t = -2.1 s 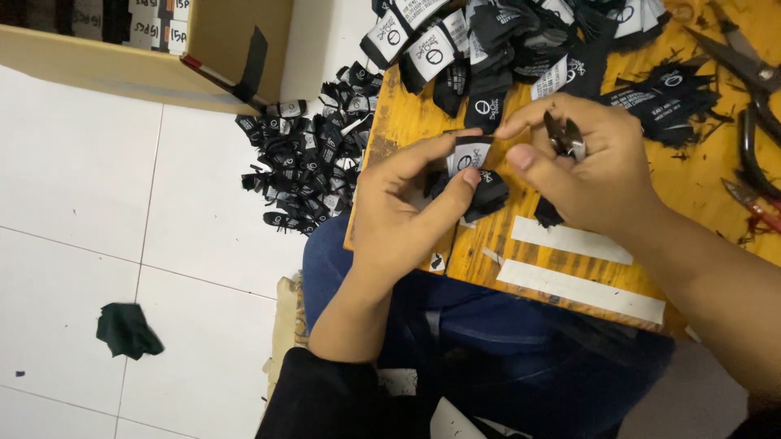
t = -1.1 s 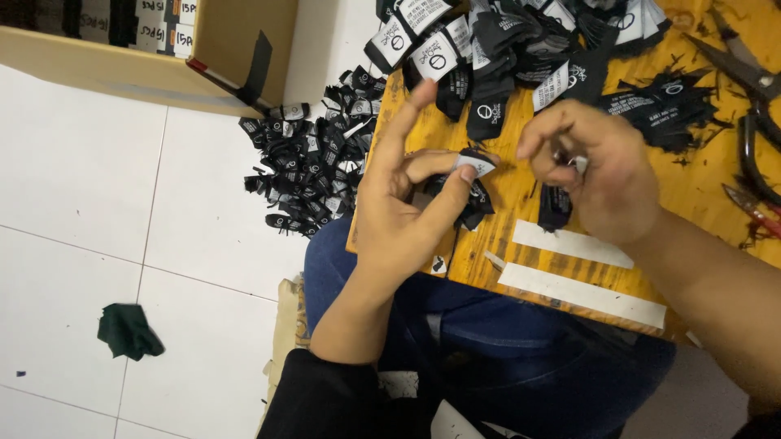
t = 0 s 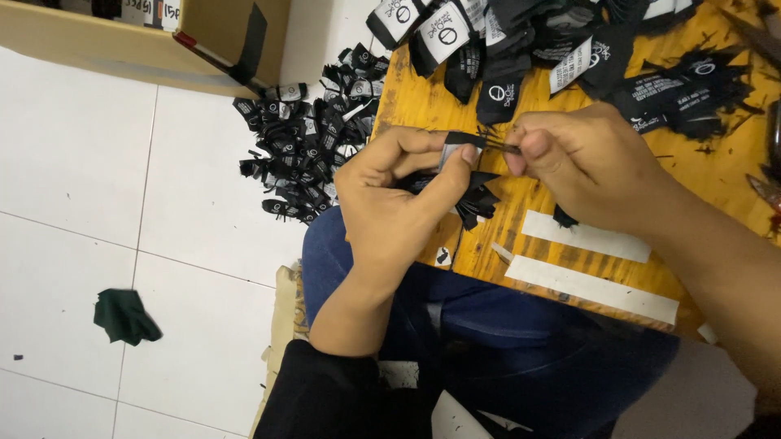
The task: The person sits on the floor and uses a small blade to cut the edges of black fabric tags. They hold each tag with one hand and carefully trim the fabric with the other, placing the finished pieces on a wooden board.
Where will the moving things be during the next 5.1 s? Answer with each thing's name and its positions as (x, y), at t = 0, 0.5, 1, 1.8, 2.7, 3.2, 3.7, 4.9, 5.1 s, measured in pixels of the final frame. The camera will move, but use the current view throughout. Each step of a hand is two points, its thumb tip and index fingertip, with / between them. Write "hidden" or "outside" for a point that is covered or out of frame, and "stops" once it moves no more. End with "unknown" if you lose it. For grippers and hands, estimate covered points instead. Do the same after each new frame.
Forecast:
bundle of black and white fabric tags: (464, 174) (467, 176) (470, 176) (475, 179) stops
left hand: (468, 162)/(454, 145) (471, 164)/(457, 147) (473, 165)/(456, 148) (476, 170)/(466, 151) (484, 172)/(474, 156) (486, 172)/(476, 156) (484, 172)/(473, 156) (479, 166)/(467, 150) (476, 167)/(466, 148)
right hand: (516, 145)/(513, 173) (512, 134)/(532, 183) (517, 131)/(535, 183) (516, 133)/(542, 186) (512, 137)/(533, 183) (512, 137)/(526, 179) (510, 136)/(530, 180) (526, 130)/(537, 185) (521, 135)/(539, 187)

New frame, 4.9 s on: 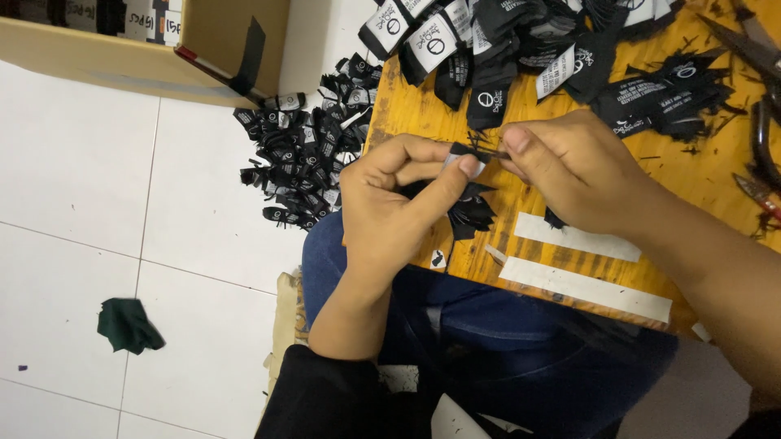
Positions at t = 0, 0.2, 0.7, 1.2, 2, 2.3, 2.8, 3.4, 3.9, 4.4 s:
bundle of black and white fabric tags: (466, 183) (466, 183) (476, 189) (475, 189) (468, 186) (464, 180) (461, 179) (466, 175) (466, 175) (452, 157)
small metal thread snips: (497, 154) (497, 157) (501, 163) (500, 163) (519, 131) (561, 109) (541, 177) (578, 114) (559, 139) (550, 158)
left hand: (468, 172)/(457, 157) (466, 173)/(456, 155) (480, 181)/(472, 169) (478, 182)/(470, 170) (471, 174)/(461, 155) (461, 163)/(448, 123) (452, 156)/(434, 108) (466, 169)/(444, 107) (469, 170)/(437, 95) (443, 145)/(410, 76)
right hand: (513, 137)/(526, 189) (508, 141)/(528, 191) (499, 145)/(537, 191) (498, 142)/(535, 190) (531, 111)/(521, 162) (507, 138)/(503, 121) (478, 226)/(494, 166) (523, 118)/(524, 115) (496, 155)/(504, 146) (493, 193)/(492, 152)

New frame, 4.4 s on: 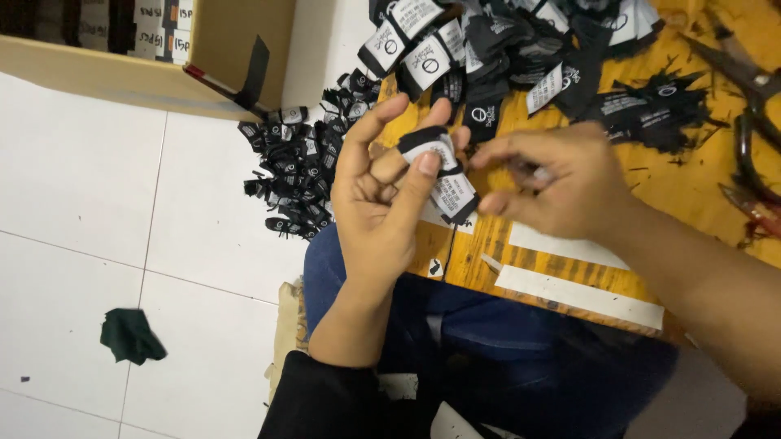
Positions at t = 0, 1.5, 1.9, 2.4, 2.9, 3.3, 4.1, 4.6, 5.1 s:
bundle of black and white fabric tags: (441, 173) (501, 231) (501, 224) (505, 228) (517, 247) (525, 255) (503, 229) (500, 224) (477, 214)
small metal thread snips: (532, 173) (663, 233) (644, 224) (672, 204) outside outside outside outside outside
low yellow wooden table: (630, 141) (630, 141) (630, 141) (630, 141) (608, 123) (614, 120) (625, 165) (630, 160) (582, 163)
left hand: (432, 163)/(399, 100) (502, 240)/(505, 214) (496, 236)/(504, 215) (509, 237)/(507, 219) (516, 256)/(516, 231) (523, 264)/(524, 242) (508, 235)/(508, 219) (500, 231)/(498, 211) (482, 229)/(477, 202)
right hand: (480, 207)/(479, 168) (738, 282)/(588, 214) (702, 261)/(589, 220) (720, 219)/(603, 205) outside outside outside outside (771, 284)/outside

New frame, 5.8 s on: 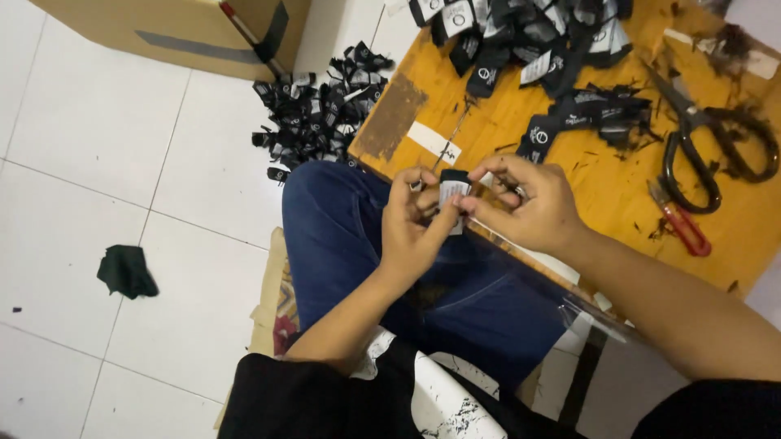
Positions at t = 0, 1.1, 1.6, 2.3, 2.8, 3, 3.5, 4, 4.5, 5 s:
bundle of black and white fabric tags: (454, 198) (457, 207) (452, 206) (450, 201) (437, 197) (433, 194) stops
small metal thread snips: (510, 188) (517, 196) (510, 186) (509, 186) (475, 182) (489, 180) (497, 175) (462, 187) stops
left hand: (461, 201)/(434, 183) (459, 213)/(457, 203) (458, 190)/(451, 184) (468, 204)/(468, 182) (444, 197)/(449, 196) (439, 195)/(447, 192) (437, 194)/(443, 192) (435, 190)/(440, 189) stops
right hand: (463, 204)/(473, 178) (472, 204)/(477, 198) (468, 187)/(473, 176) (465, 187)/(471, 183) (490, 181)/(488, 208) (495, 176)/(491, 195) (505, 172)/(492, 190) (471, 185)/(475, 215) stops

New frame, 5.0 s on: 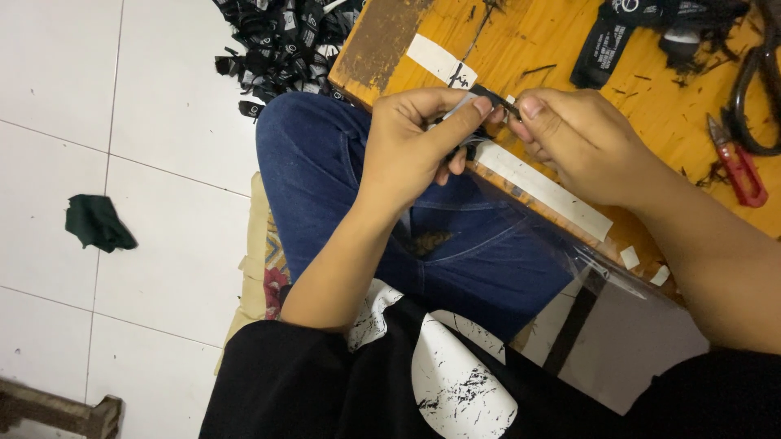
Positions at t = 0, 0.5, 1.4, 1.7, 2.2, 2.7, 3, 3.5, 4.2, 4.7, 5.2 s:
bundle of black and white fabric tags: (470, 111) (472, 106) (472, 106) (474, 106) (478, 111) (480, 110) (482, 110) (488, 115) stops
left hand: (482, 106)/(490, 113) (481, 102)/(489, 107) (479, 99)/(488, 103) (483, 100)/(492, 104) (489, 105)/(496, 112) (491, 105)/(495, 111) (491, 105)/(498, 113) (495, 112)/(499, 115) stops

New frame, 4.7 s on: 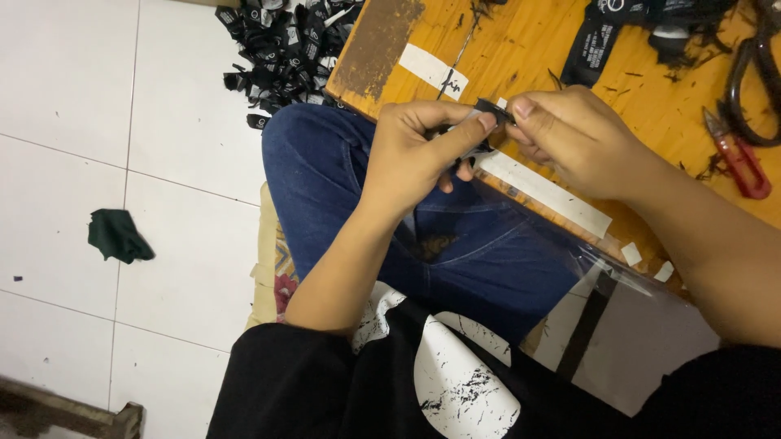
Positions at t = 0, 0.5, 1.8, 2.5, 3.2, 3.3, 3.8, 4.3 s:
small metal thread snips: (508, 117) (509, 115) (552, 111) (532, 133) (543, 121) (542, 119) (539, 121) (536, 134)
left hand: (487, 122)/(489, 127) (485, 122)/(488, 123) (480, 133)/(460, 52) (486, 130)/(467, 109) (486, 125)/(476, 112) (486, 126)/(476, 110) (486, 127)/(475, 83) (490, 121)/(477, 80)
right hand: (516, 109)/(526, 156) (517, 106)/(530, 156) (494, 119)/(500, 90) (491, 124)/(500, 112) (510, 99)/(511, 99) (508, 98)/(509, 98) (504, 99)/(510, 106) (506, 103)/(501, 116)

